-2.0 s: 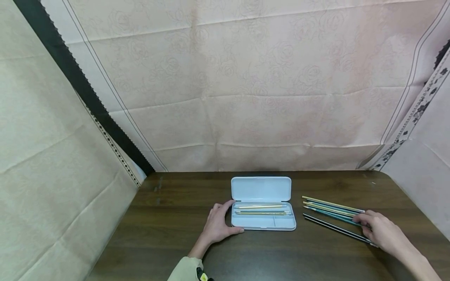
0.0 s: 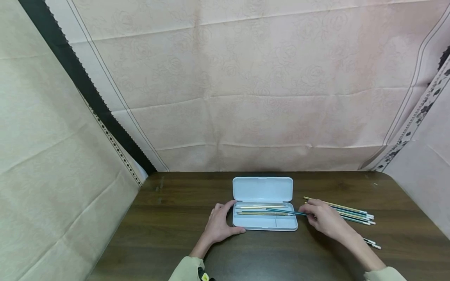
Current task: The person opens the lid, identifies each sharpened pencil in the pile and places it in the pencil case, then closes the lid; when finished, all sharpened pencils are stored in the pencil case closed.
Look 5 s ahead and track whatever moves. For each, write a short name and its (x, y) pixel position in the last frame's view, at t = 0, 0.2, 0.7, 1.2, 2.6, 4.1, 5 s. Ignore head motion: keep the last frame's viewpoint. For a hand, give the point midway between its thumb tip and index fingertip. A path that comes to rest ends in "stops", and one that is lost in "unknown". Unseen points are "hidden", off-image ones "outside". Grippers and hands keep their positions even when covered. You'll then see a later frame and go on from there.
teal pencil: (293, 212) (285, 211) (272, 210) (266, 211) stops
right hand: (302, 215) (295, 213) (283, 212) (275, 211) (339, 215) (354, 224) (350, 223)

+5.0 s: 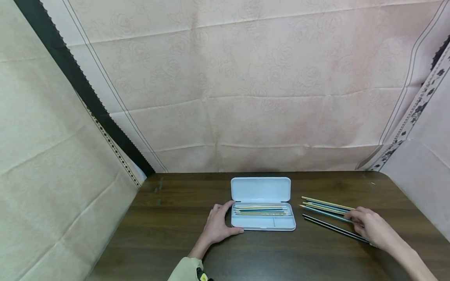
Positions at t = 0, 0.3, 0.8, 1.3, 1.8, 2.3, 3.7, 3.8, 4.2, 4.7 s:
light teal pencil: (330, 215) (324, 214) (315, 214) (300, 213) (287, 212) (269, 211) (263, 213) stops
right hand: (348, 222) (342, 220) (328, 218) (314, 217) (299, 215) (286, 214) (324, 210) (329, 210) (344, 211) (350, 212)

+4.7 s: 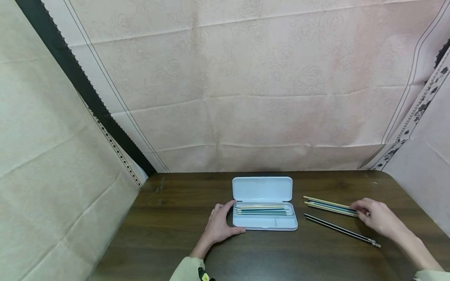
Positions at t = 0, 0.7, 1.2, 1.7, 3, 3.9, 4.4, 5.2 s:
pair of teal pencils: (336, 208) (336, 208) (336, 208) (338, 208) (335, 208) (319, 211) (311, 210) (293, 208)
right hand: (352, 212) (355, 213) (354, 213) (353, 213) (349, 214) (331, 215) (321, 213) (303, 211)

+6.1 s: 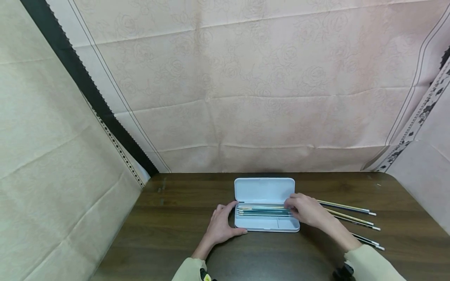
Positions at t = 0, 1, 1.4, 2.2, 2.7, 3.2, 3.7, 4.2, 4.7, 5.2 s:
light blue pencil case lid: (264, 190) (264, 190) (264, 190) (264, 190) (265, 193) (265, 198) (265, 203) (266, 204) (266, 205) (267, 208)
left hand: (242, 215) (242, 215) (242, 216) (242, 216) (241, 215) (240, 214) (240, 214) (236, 207) (240, 203) (242, 212)
right hand: (286, 210) (274, 209) (278, 205) (292, 181) (291, 184) (291, 197) (292, 204) (292, 205) (291, 207) (290, 213)

